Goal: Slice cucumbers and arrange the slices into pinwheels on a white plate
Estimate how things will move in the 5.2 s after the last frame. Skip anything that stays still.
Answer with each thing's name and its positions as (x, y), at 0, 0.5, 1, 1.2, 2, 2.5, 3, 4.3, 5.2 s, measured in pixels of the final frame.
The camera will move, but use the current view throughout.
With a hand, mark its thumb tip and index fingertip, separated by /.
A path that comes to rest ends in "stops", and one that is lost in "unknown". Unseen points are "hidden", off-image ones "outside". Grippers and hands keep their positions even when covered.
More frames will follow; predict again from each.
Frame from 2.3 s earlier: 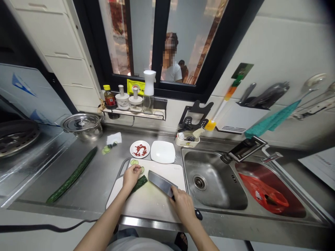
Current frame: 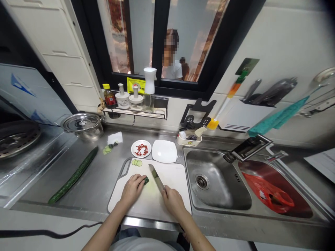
steel cleaver with black handle: (160, 185) (161, 184) (155, 185) (154, 184) (155, 187) (157, 192) (154, 188) stops
right hand: (164, 190)/(163, 192) (165, 188)/(164, 191) (159, 188)/(158, 191) (158, 188)/(158, 190) (161, 192)/(159, 193) (164, 200)/(162, 200) (161, 194)/(158, 194) stops

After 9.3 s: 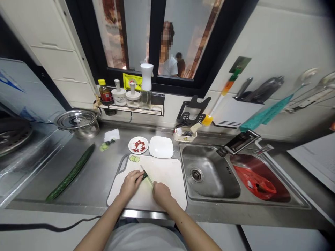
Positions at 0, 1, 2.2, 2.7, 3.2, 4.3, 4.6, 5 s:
steel cleaver with black handle: (151, 182) (150, 180) (163, 179) (165, 181) (170, 180) stops
thin round cucumber slice: hidden hidden (151, 171) (151, 174) (140, 165) (139, 160) stops
left hand: (142, 176)/(145, 173) (142, 176)/(145, 173) (140, 168)/(141, 163) (149, 173)/(151, 171) (138, 165)/(139, 164) (136, 161)/(137, 158) stops
right hand: (157, 187)/(155, 187) (156, 184)/(153, 184) (171, 184)/(168, 176) (171, 184)/(168, 175) (176, 186)/(174, 179) (175, 187)/(174, 183) stops

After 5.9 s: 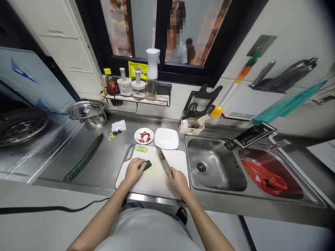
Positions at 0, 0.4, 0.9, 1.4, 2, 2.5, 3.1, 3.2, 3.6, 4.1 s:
steel cleaver with black handle: (166, 166) (157, 167) (157, 167) (156, 168) (158, 172) (159, 174) (157, 171) (156, 170) stops
right hand: (169, 171)/(169, 173) (161, 171)/(161, 172) (161, 171)/(160, 172) (161, 173)/(160, 173) (164, 176)/(162, 177) (165, 179)/(163, 179) (163, 176)/(160, 176) (162, 175)/(160, 175) stops

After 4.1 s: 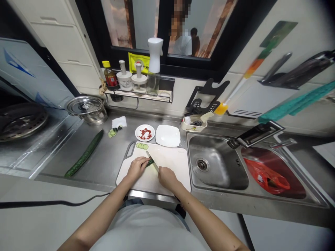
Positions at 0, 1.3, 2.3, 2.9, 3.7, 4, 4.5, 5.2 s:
steel cleaver with black handle: (156, 167) (157, 169) (157, 170) (155, 167) (155, 166) (156, 169) (162, 178) (169, 170)
right hand: (161, 172)/(159, 172) (162, 174)/(160, 174) (163, 175)/(160, 174) (161, 173)/(158, 172) (160, 171)/(157, 171) (162, 174)/(159, 173) (167, 184)/(165, 182) (177, 178)/(173, 167)

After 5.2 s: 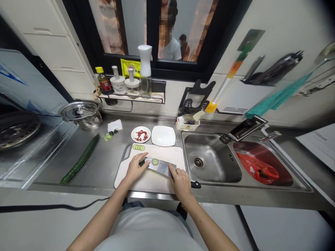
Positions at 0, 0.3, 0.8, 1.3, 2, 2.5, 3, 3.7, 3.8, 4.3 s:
steel cleaver with black handle: (166, 169) (167, 171) (170, 171) (171, 171) (170, 170) (168, 170) (167, 169) (156, 164) stops
thin round cucumber slice: (155, 162) (154, 163) (147, 152) (144, 148) stops
left hand: (148, 160)/(148, 154) (154, 164)/(155, 160) (147, 152)/(146, 152) (142, 147)/(143, 145) (139, 146)/(140, 145) (131, 153)/(131, 151) (134, 159)/(135, 158) (145, 161)/(147, 160) stops
right hand: (174, 176)/(169, 165) (174, 176)/(169, 165) (178, 177)/(174, 167) (179, 177)/(175, 168) (178, 178)/(174, 168) (176, 177)/(172, 167) (174, 176)/(170, 168) (159, 167)/(160, 168) stops

